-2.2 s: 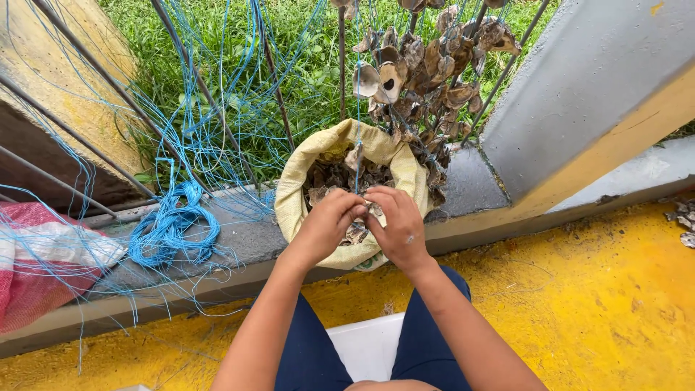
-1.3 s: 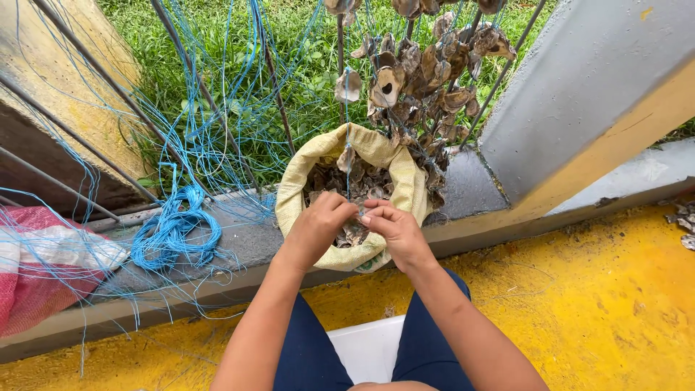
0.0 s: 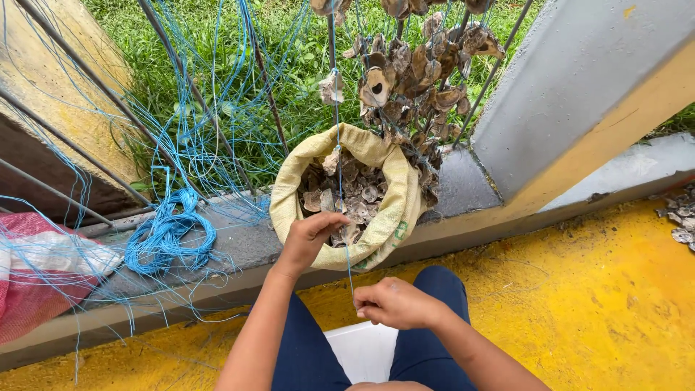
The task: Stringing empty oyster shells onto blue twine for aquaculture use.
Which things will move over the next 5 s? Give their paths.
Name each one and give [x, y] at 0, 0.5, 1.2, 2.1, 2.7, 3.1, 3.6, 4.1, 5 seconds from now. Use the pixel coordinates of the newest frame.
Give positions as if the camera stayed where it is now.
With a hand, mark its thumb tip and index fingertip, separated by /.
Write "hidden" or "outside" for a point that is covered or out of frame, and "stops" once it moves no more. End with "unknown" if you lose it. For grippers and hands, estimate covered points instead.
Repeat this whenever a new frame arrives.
blue twine strung with oyster shells: [339, 174] [343, 180] [342, 177] [358, 149] [360, 142] stops
small pale oyster shell: [347, 230] [357, 237] [359, 239] [366, 188] [364, 167] [367, 163] [366, 161] [367, 160] [371, 165]
left hand: [336, 229]/[345, 220] [345, 233]/[352, 226] [348, 232]/[352, 228] [347, 242]/[345, 242] [316, 180]/[326, 169] [323, 189]/[331, 182] [307, 174]/[309, 169] [312, 165]/[315, 155] [318, 193]/[320, 192]
right hand: [362, 314]/[365, 313] [354, 311]/[357, 305] [358, 302]/[358, 299] [366, 214]/[368, 210] [366, 211]/[368, 207] [367, 211]/[370, 208] [366, 209]/[368, 206] [366, 209]/[367, 205] [371, 206]/[372, 204]

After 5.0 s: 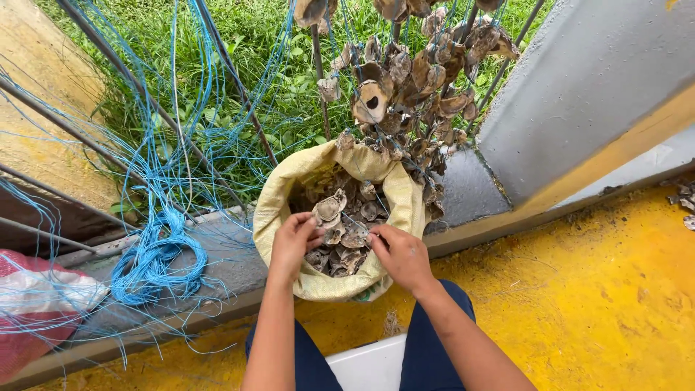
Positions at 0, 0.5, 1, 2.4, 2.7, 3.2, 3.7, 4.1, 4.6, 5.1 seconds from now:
blue twine strung with oyster shells: [358, 168] [362, 173] [362, 180] [358, 196] [358, 207] [348, 208] [353, 206] [345, 213] [340, 214] [330, 215]
small pale oyster shell: [368, 191] [375, 200] [374, 209] [368, 228] [370, 235] [357, 248] [359, 244] [342, 262] [340, 266] [331, 264]
elongated gray oyster shell: [329, 209] [334, 224] [336, 228] [355, 295] [360, 335] [371, 343] [375, 334] [370, 309] [366, 312] [352, 323]
left hand: [312, 220]/[314, 217] [320, 242]/[321, 236] [321, 248]/[322, 243] [346, 293]/[341, 280] [354, 328]/[350, 322] [353, 341]/[355, 338] [361, 332]/[361, 323] [366, 303]/[360, 305] [360, 309]/[357, 307] [354, 306]/[350, 306]
right hand: [371, 238]/[372, 234] [374, 238]/[376, 235] [373, 244]/[375, 240] [364, 289]/[367, 280] [368, 332]/[368, 322] [370, 325]/[366, 311] [372, 320]/[367, 310] [369, 324]/[370, 316] [365, 314]/[367, 307] [360, 312]/[358, 306]

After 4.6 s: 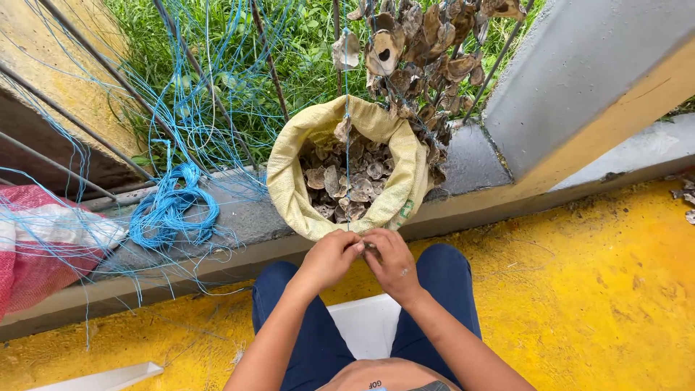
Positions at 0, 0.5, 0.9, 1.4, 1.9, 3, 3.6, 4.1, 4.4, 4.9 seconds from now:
blue twine strung with oyster shells: [347, 157] [338, 160] [343, 160] [346, 162] [350, 162] [357, 157] [347, 158] [344, 157] [357, 160] [363, 161]
small pale oyster shell: [344, 206] [336, 205] [342, 195] [346, 203] [349, 206] [367, 196] [353, 201] [356, 195] hidden hidden
elongated gray oyster shell: [366, 249] [352, 260] [354, 266] [353, 264] [357, 266] [354, 269] [362, 243] [358, 243] [364, 251] [371, 255]
left hand: [361, 247]/[358, 246] [355, 243]/[352, 245] [347, 257]/[353, 248] [343, 260]/[355, 250] [350, 266]/[360, 257] [361, 238]/[365, 232] [363, 231]/[361, 226] [356, 223]/[362, 228] [367, 251]/[366, 235] [366, 252]/[362, 240]
right hand: [365, 249]/[367, 242] [360, 250]/[359, 246] [366, 249]/[368, 258] [364, 284]/[371, 288] [363, 294]/[366, 293] [367, 245]/[365, 235] [372, 237]/[371, 228] [366, 236]/[366, 222] [377, 238]/[371, 237] [375, 257]/[375, 263]

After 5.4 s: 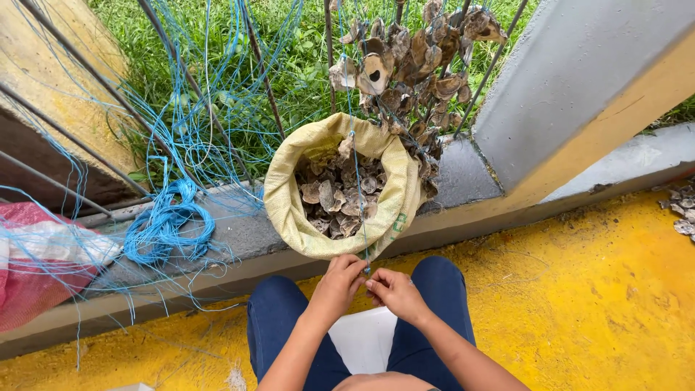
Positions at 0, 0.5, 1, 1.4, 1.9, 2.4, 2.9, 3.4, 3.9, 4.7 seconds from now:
blue twine strung with oyster shells: [356, 174] [353, 172] [358, 172] [395, 152] [412, 144] hidden hidden hidden hidden hidden
elongated gray oyster shell: [366, 274] [368, 271] [378, 279] [409, 250] hidden hidden hidden hidden hidden hidden
length of blue twine: hidden hidden hidden hidden hidden [313, 13] [333, 14] [332, 51] [320, 173] [506, 86]
left hand: [362, 281]/[365, 263] [363, 270]/[360, 265] [374, 275]/[370, 272] [398, 263]/[389, 238] [312, 136]/[309, 123] [306, 37]/[300, 38] [321, 59]/[317, 64] [323, 142]/[324, 137] [226, 181]/[213, 150] [274, 196]/[274, 196]
right hand: [367, 281]/[369, 290] [364, 285]/[368, 286] [380, 287]/[388, 280] [421, 234]/[423, 235] [452, 166]/[455, 161] [419, 134]/[419, 127] [391, 135]/[385, 124] [343, 88]/[340, 65] [398, 170]/[405, 166] [624, 162]/[614, 160]

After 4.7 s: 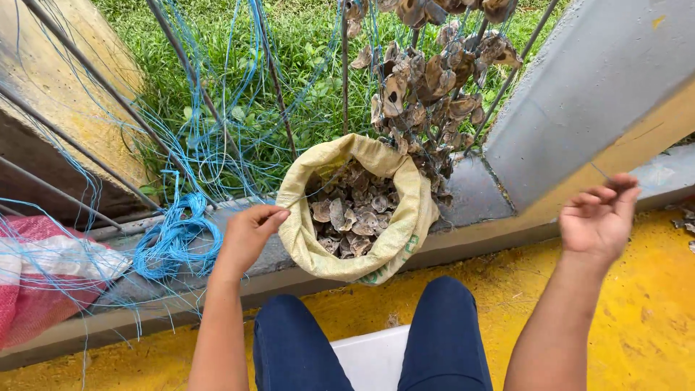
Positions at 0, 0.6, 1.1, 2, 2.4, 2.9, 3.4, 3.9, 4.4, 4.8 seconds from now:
length of blue twine: [521, 114] [448, 195] [439, 187] [450, 183] [453, 181] [455, 185] [454, 190] [452, 194] [440, 201] [439, 203]
left hand: [285, 218]/[285, 217] [346, 198]/[347, 195] [353, 215]/[353, 221] [361, 221]/[362, 216] [364, 229]/[365, 220] [360, 232]/[356, 221] [353, 215]/[337, 196] [350, 215]/[334, 196] [364, 218]/[345, 196] [359, 222]/[346, 207]
right hand: [642, 191]/[631, 189] [478, 179]/[473, 174] [386, 203]/[385, 193] [392, 199]/[394, 196] [393, 196]/[395, 194] [387, 208]/[390, 205] [375, 213]/[378, 211] [374, 217]/[377, 215] [370, 213]/[372, 207] [368, 209]/[372, 208]

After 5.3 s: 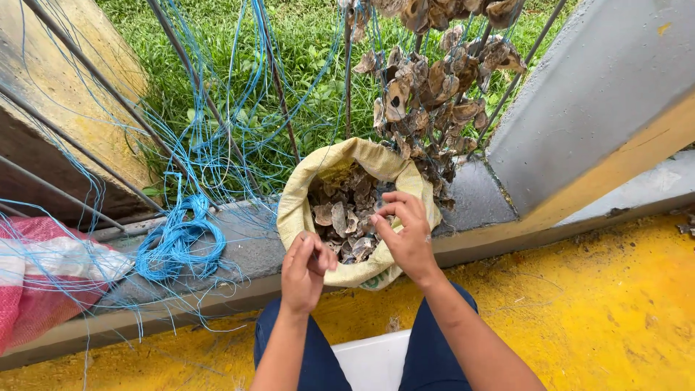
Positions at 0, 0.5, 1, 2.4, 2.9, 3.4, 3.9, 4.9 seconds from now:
length of blue twine: [364, 223] [371, 214] [333, 192] [340, 33] outside outside outside [316, 31]
small white and brown oyster shell: [382, 210] [392, 138] [344, 64] [372, 16] [372, 10] [378, 11] [385, 5] [383, 5]
left hand: [306, 241]/[317, 250] [344, 322]/[349, 330] [321, 327]/[324, 335] [327, 15]/[339, 22] outside outside outside [318, 29]/[314, 32]
right hand: [374, 221]/[380, 217] [395, 137]/[397, 134] [343, 46]/[347, 49] outside outside outside outside outside

